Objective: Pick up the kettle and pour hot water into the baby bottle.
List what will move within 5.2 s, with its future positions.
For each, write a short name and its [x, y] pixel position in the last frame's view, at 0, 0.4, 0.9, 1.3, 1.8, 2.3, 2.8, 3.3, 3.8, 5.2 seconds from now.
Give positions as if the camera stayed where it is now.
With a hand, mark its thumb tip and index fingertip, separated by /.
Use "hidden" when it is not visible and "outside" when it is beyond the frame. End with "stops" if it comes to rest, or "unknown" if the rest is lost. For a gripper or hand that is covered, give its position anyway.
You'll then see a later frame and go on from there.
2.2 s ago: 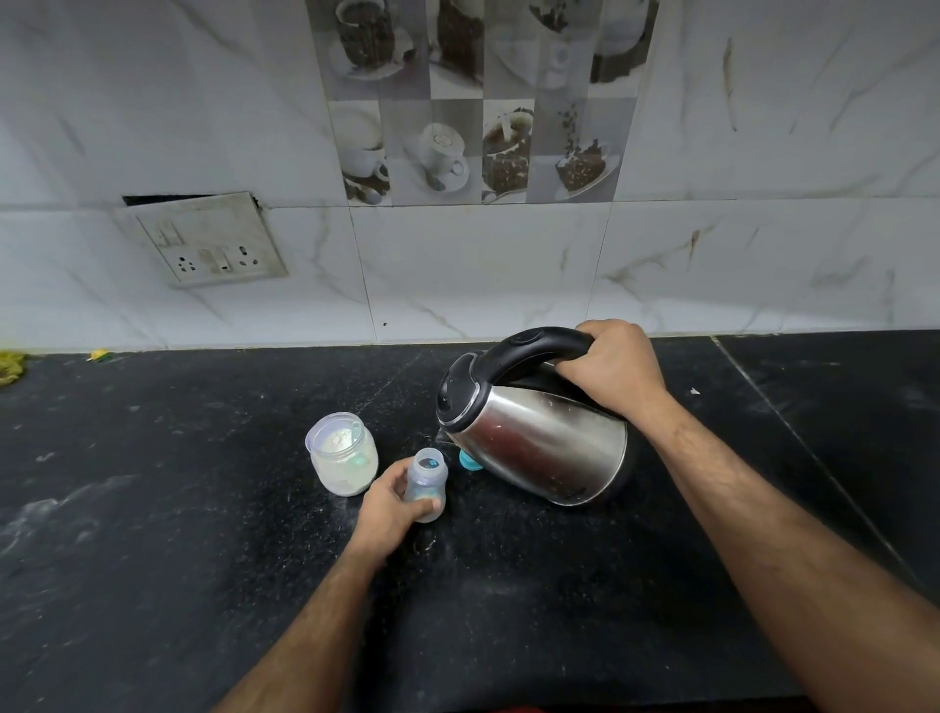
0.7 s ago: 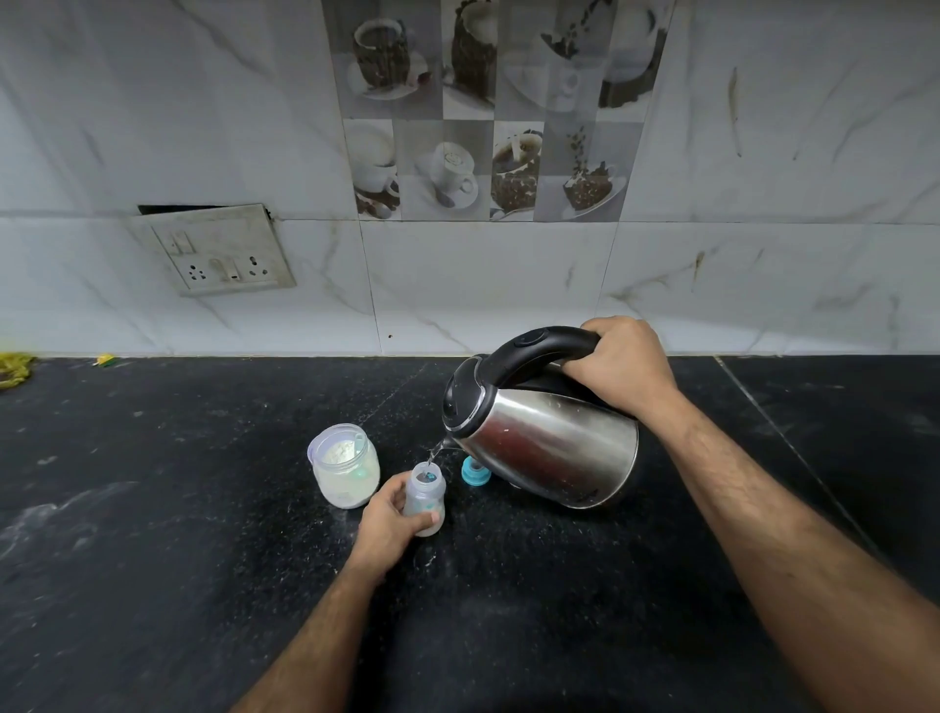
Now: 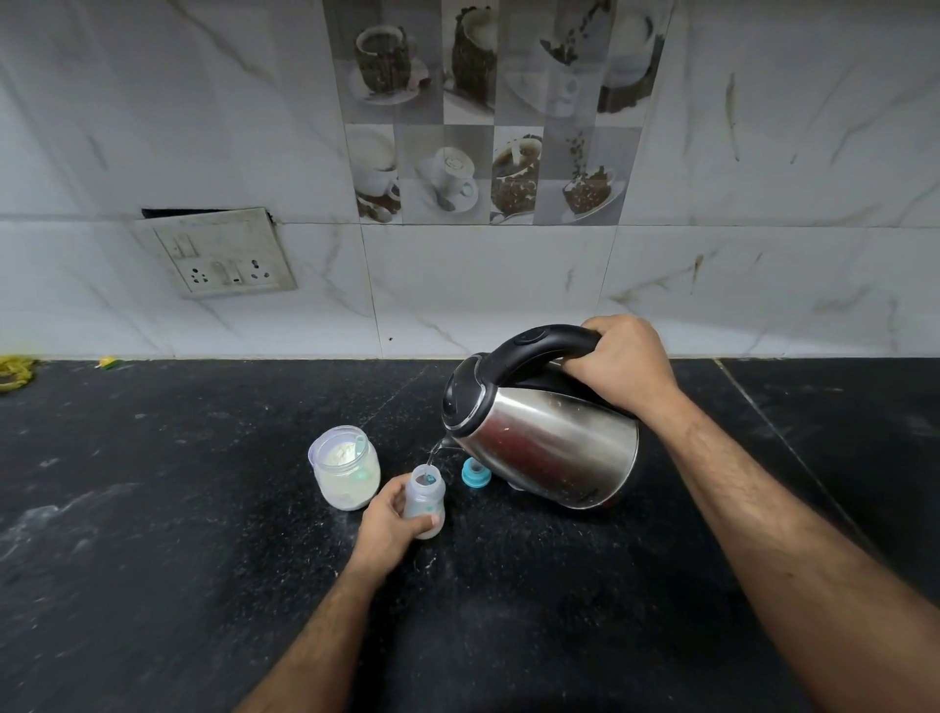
steel electric kettle with black handle: [545, 431] [545, 430] [545, 428] [544, 428] [544, 427] [542, 434] [531, 447] [510, 404] [483, 346] [468, 369]
translucent baby bottle: [425, 503] [425, 502] [425, 502] [424, 503] [425, 502] [426, 501] [427, 494] [431, 491] stops
left hand: [436, 525]/[424, 483] [435, 525]/[425, 483] [436, 526]/[425, 484] [436, 525]/[423, 483] [436, 525]/[424, 484] [438, 522]/[426, 483] [438, 517]/[425, 475] [442, 512]/[427, 475] [443, 501]/[428, 466] [440, 504]/[426, 464]
right hand: [567, 361]/[578, 364] [568, 362]/[579, 364] [566, 359]/[583, 364] [564, 359]/[580, 364] [567, 359]/[580, 364] [559, 363]/[581, 370] [553, 382]/[571, 389] [573, 356]/[586, 351] [543, 339]/[554, 331] [535, 398]/[556, 379]

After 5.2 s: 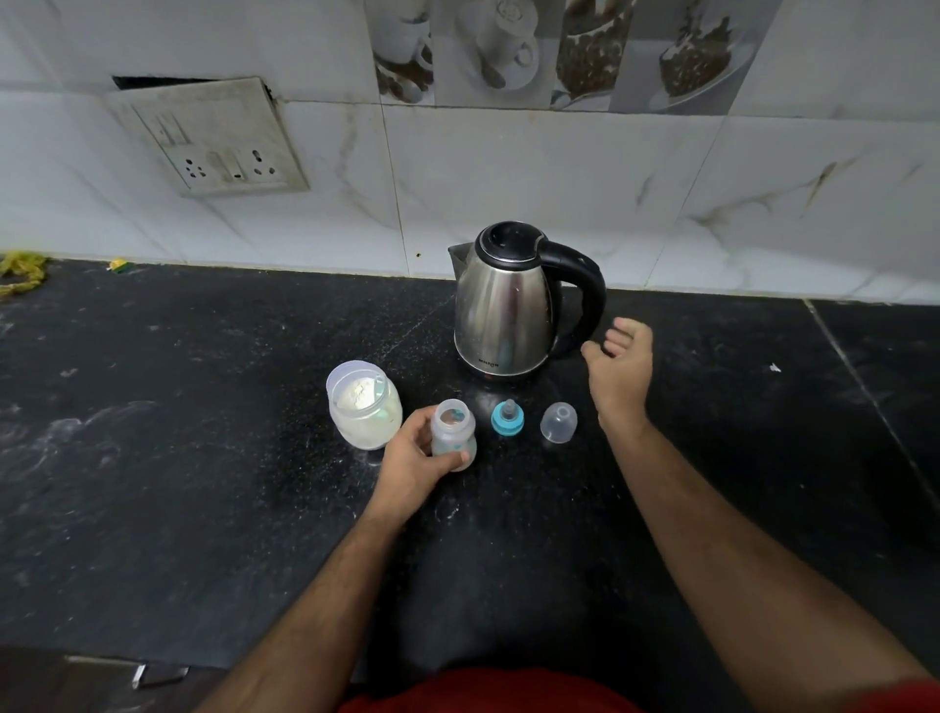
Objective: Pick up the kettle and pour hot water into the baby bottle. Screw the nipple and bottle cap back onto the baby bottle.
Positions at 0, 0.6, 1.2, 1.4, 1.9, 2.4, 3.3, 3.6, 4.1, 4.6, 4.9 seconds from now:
translucent baby bottle: [454, 437] [453, 505] [454, 503] [454, 503] [451, 505] stops
bottle nipple with turquoise ring: [508, 418] [508, 418] [504, 412] [504, 413] [523, 451] [482, 480] [452, 486] stops
left hand: [466, 459]/[453, 414] [467, 532]/[456, 482] [463, 539]/[453, 487] [461, 540]/[453, 489] [460, 538]/[454, 488] [463, 536]/[456, 472] [459, 535]/[455, 483] stops
right hand: [586, 346]/[614, 324] [526, 479]/[530, 466] [489, 419]/[515, 400] [495, 422]/[517, 407] [511, 464]/[528, 449] [468, 505]/[484, 459] [437, 504]/[456, 473] [428, 496]/[467, 482] [441, 513]/[453, 477] [445, 514]/[446, 469] [428, 519]/[466, 450]

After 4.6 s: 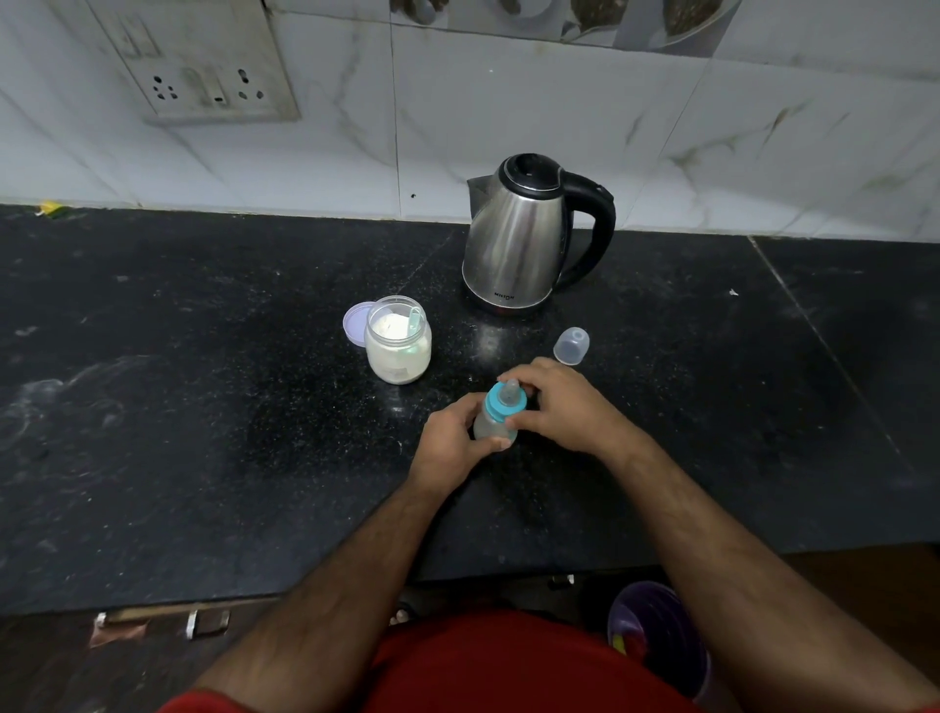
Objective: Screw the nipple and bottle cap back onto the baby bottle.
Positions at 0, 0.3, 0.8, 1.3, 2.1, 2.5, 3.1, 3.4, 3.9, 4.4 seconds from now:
right hand: [506, 421]/[499, 384] [493, 427]/[512, 368] [489, 420]/[512, 369] [483, 417]/[523, 394] [505, 429]/[489, 382] [499, 421]/[504, 391] [491, 418]/[492, 390] [485, 408]/[503, 389] [487, 402]/[510, 386] [534, 394]/[543, 360]

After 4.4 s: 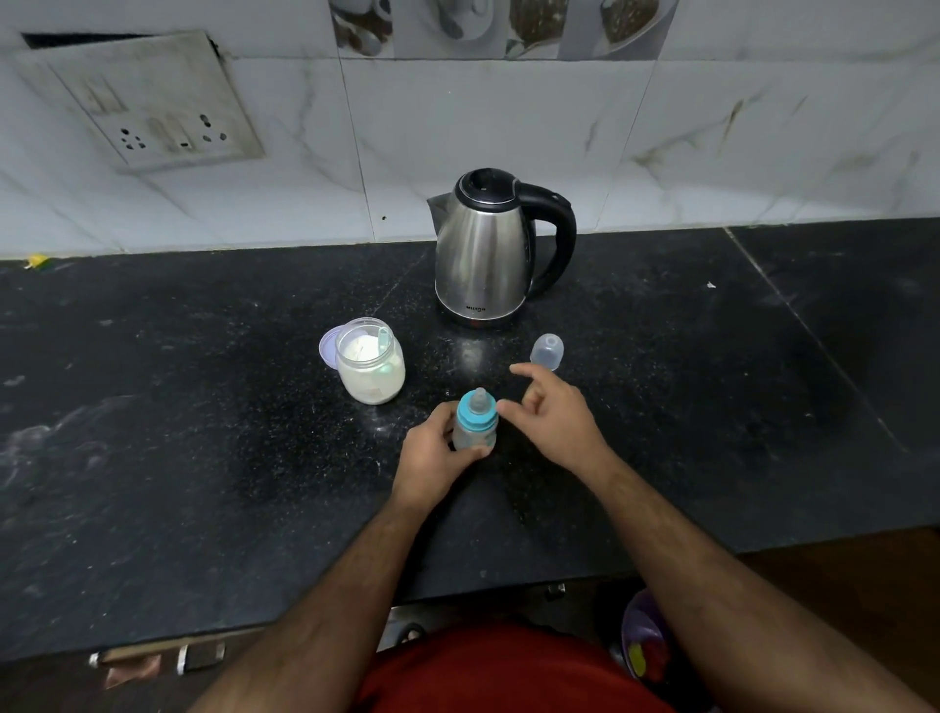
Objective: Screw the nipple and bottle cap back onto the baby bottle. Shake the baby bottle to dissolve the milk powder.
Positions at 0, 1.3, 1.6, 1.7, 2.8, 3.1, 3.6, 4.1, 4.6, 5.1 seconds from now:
translucent baby bottle: [474, 435] [475, 435] [468, 452] [469, 455] [465, 457] [467, 457] [467, 460] [544, 461] [593, 455] [601, 468]
bottle nipple with turquoise ring: [477, 409] [468, 406] [466, 425] [466, 428] [469, 430] [470, 427] [469, 429] [561, 418] [617, 400] [627, 399]
clear plastic bottle cap: [546, 351] [542, 358] [495, 390] [482, 402] [469, 422] [470, 420] [470, 419] [567, 404] [628, 384] [640, 382]
left hand: [489, 453]/[473, 412] [488, 449]/[456, 407] [481, 467]/[455, 422] [481, 470]/[457, 425] [472, 468]/[459, 425] [464, 474]/[454, 419] [441, 494]/[431, 457] [484, 517]/[461, 471] [495, 498]/[457, 451] [492, 497]/[457, 453]
right hand: [502, 405]/[510, 369] [532, 375]/[550, 339] [489, 414]/[498, 366] [479, 426]/[482, 377] [468, 443]/[467, 397] [478, 456]/[474, 386] [459, 465]/[469, 417] [541, 454]/[561, 394] [606, 420]/[645, 353] [627, 419]/[647, 360]

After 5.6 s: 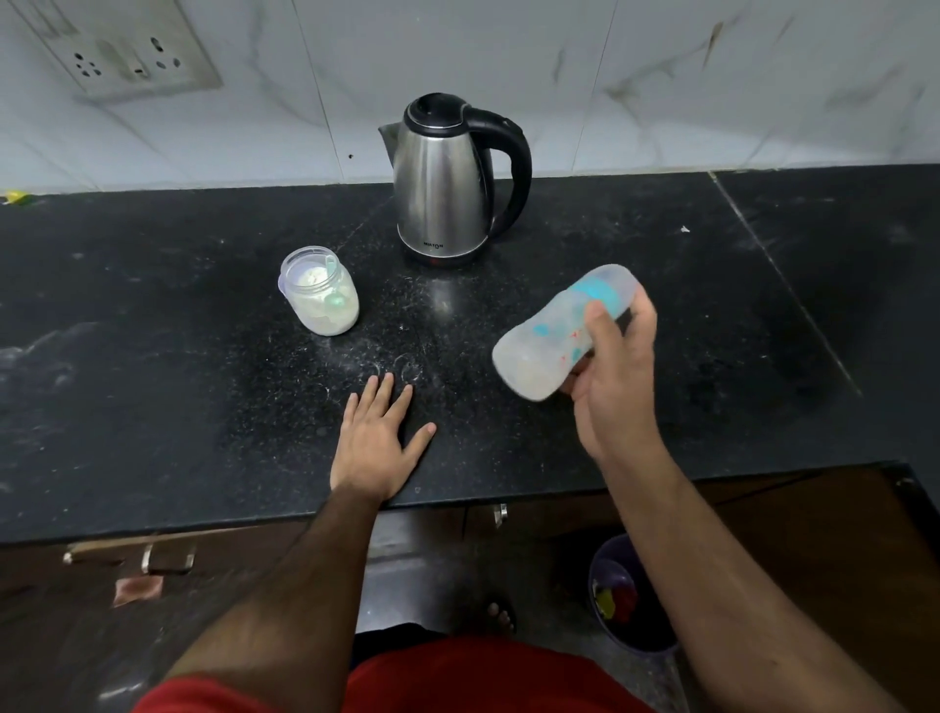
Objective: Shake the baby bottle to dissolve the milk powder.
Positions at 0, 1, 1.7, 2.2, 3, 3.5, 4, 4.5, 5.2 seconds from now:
translucent baby bottle: [545, 348] [529, 375] [528, 366] [511, 385] [497, 416] [533, 351] [514, 393] [520, 376] [508, 367]
bottle nipple with turquoise ring: [596, 297] [567, 312] [572, 305] [556, 318] [523, 338] [584, 300] [546, 321] [558, 309] [545, 297]
clear plastic bottle cap: [611, 287] [576, 301] [584, 294] [567, 306] [531, 319] [596, 290] [554, 307] [568, 294] [557, 281]
right hand: [586, 307]/[609, 278] [564, 321]/[571, 292] [571, 314]/[579, 287] [555, 330]/[566, 297] [516, 351]/[537, 303] [578, 306]/[585, 281] [550, 330]/[558, 298] [559, 320]/[568, 283] [541, 304]/[561, 270]

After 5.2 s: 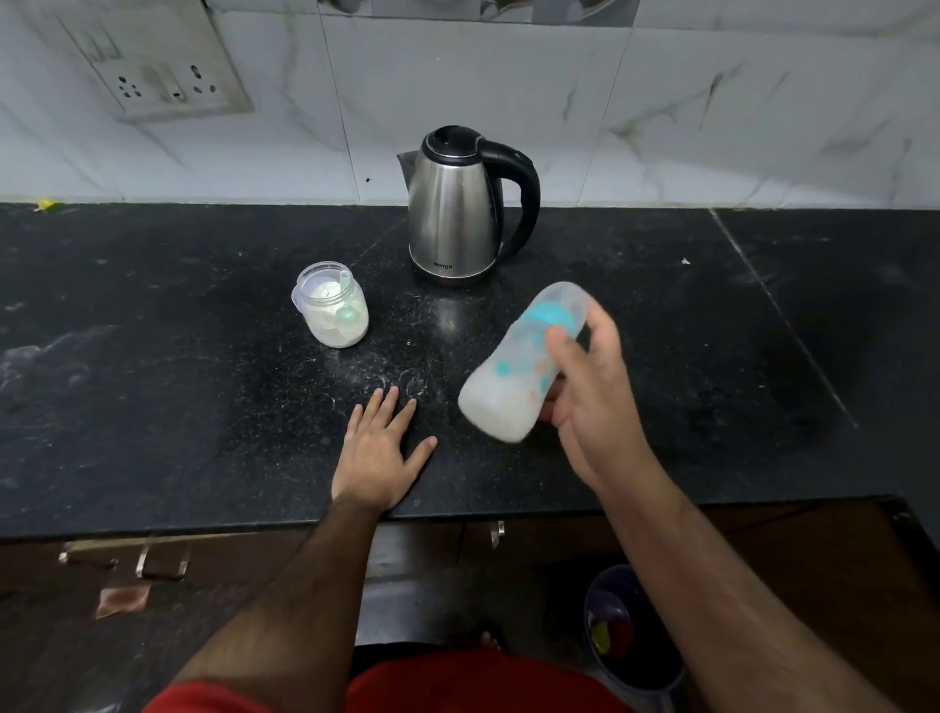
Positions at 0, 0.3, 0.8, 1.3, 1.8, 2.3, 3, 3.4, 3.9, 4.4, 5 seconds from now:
translucent baby bottle: [513, 381] [519, 385] [542, 346] [524, 369] [508, 401] [527, 363] [494, 412] [517, 376] [507, 379] [506, 400] [527, 367]
bottle nipple with turquoise ring: [551, 316] [549, 313] [591, 294] [571, 311] [537, 331] [579, 317] [529, 348] [556, 322] [553, 325] [536, 330] [577, 314]
clear plastic bottle cap: [562, 301] [558, 295] [605, 284] [583, 299] [546, 313] [594, 305] [540, 332] [566, 311] [566, 313] [545, 314] [589, 304]
right hand: [547, 321]/[566, 291] [550, 322]/[562, 286] [590, 301]/[601, 276] [566, 317]/[581, 290] [532, 340]/[552, 300] [566, 325]/[592, 295] [518, 361]/[541, 322] [552, 330]/[560, 308] [540, 336]/[561, 306] [536, 337]/[546, 305] [571, 321]/[581, 296]

